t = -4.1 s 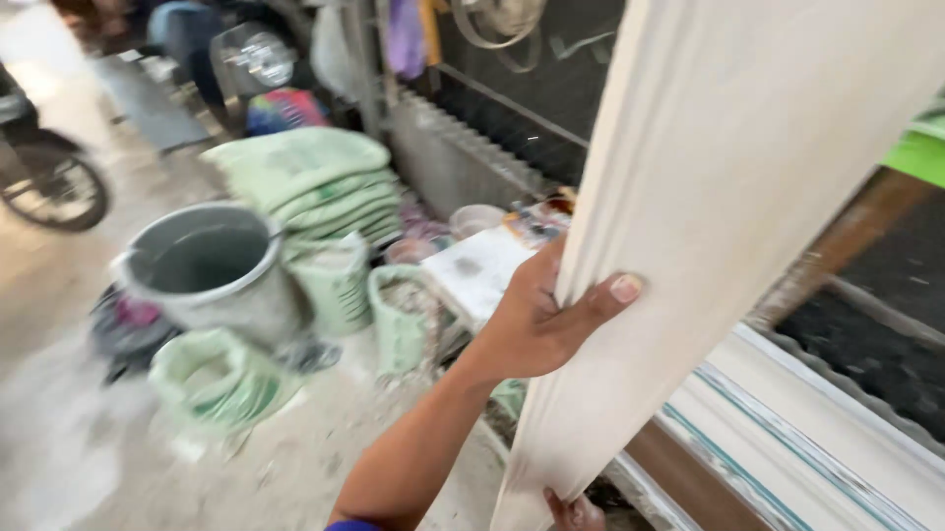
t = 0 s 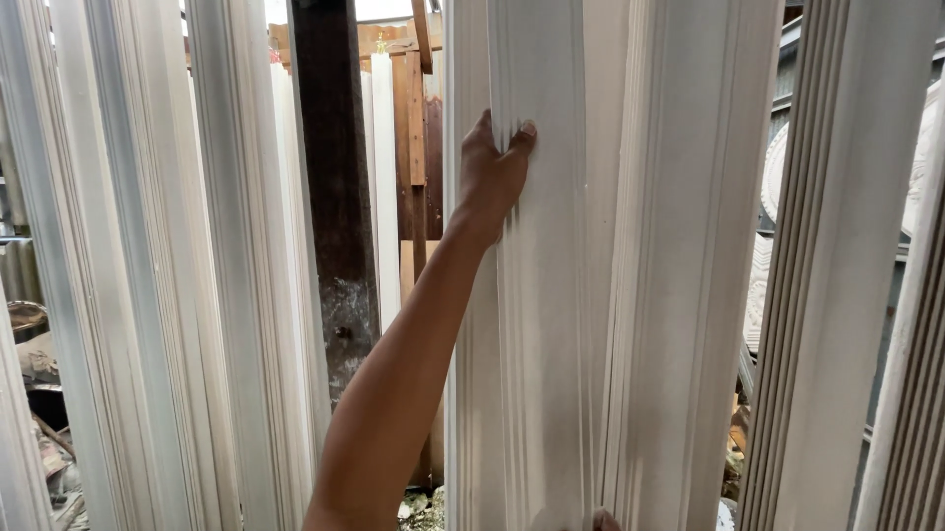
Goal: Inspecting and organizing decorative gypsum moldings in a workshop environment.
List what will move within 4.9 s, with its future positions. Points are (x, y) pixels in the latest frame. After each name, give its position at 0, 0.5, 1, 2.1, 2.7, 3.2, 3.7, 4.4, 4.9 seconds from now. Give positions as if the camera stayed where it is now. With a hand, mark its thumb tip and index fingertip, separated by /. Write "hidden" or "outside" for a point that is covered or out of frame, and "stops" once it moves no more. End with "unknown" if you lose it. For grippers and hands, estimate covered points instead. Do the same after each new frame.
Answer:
long white gypsum molding: (543, 265) (539, 267) (530, 305) (526, 359) (526, 359) hidden hidden hidden hidden
left hand: (531, 126)/(501, 111) (520, 161)/(477, 153) (501, 382)/(477, 358) unknown

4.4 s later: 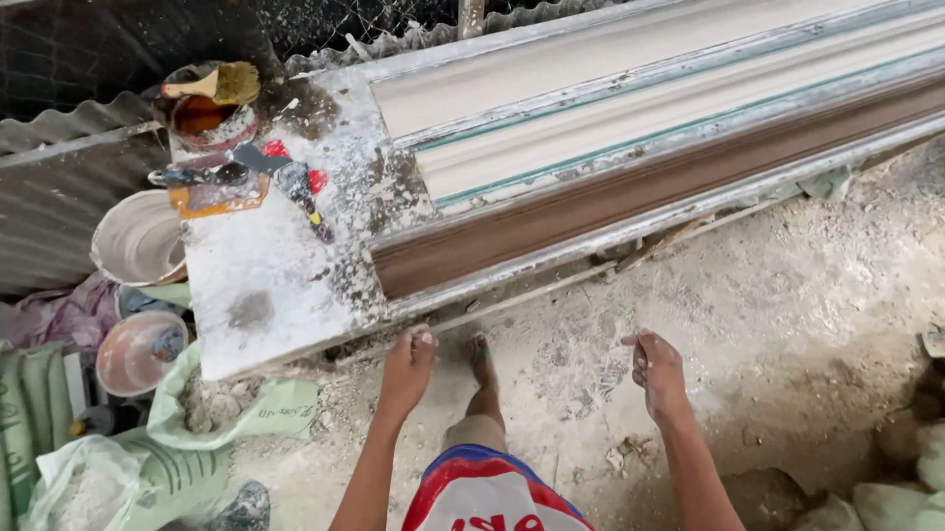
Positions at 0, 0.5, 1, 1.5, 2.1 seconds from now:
long white ridged gypsum molding: (679, 103) (648, 70) (638, 74) (668, 59) (729, 52)
left hand: (428, 338)/(427, 331) (425, 173)/(401, 167) (412, 164)/(408, 163) (431, 154)/(407, 151) (595, 134)/(606, 154)
right hand: (646, 333)/(627, 343) (608, 149)/(601, 158) (604, 148)/(600, 157) (600, 147)/(603, 171) (602, 143)/(591, 163)

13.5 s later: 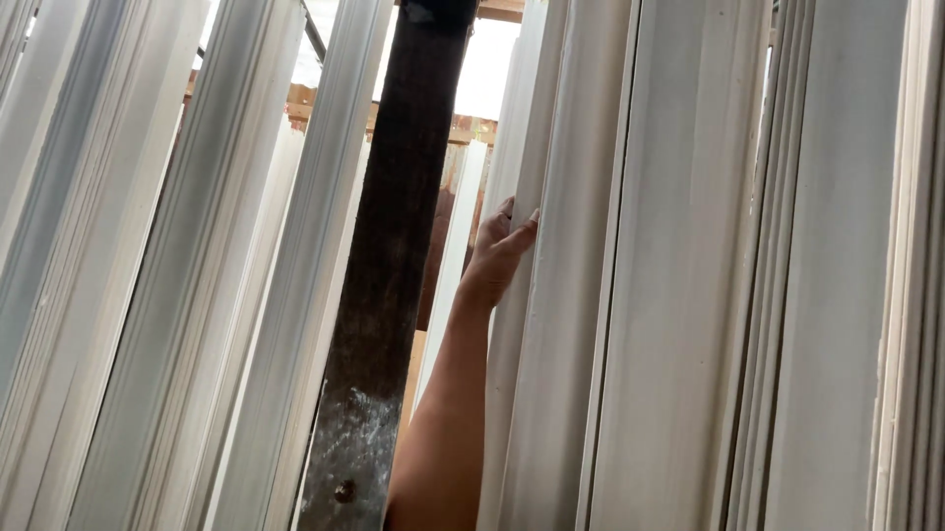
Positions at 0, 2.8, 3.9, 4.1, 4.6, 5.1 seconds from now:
long white ridged gypsum molding: (515, 273) outside hidden hidden hidden hidden

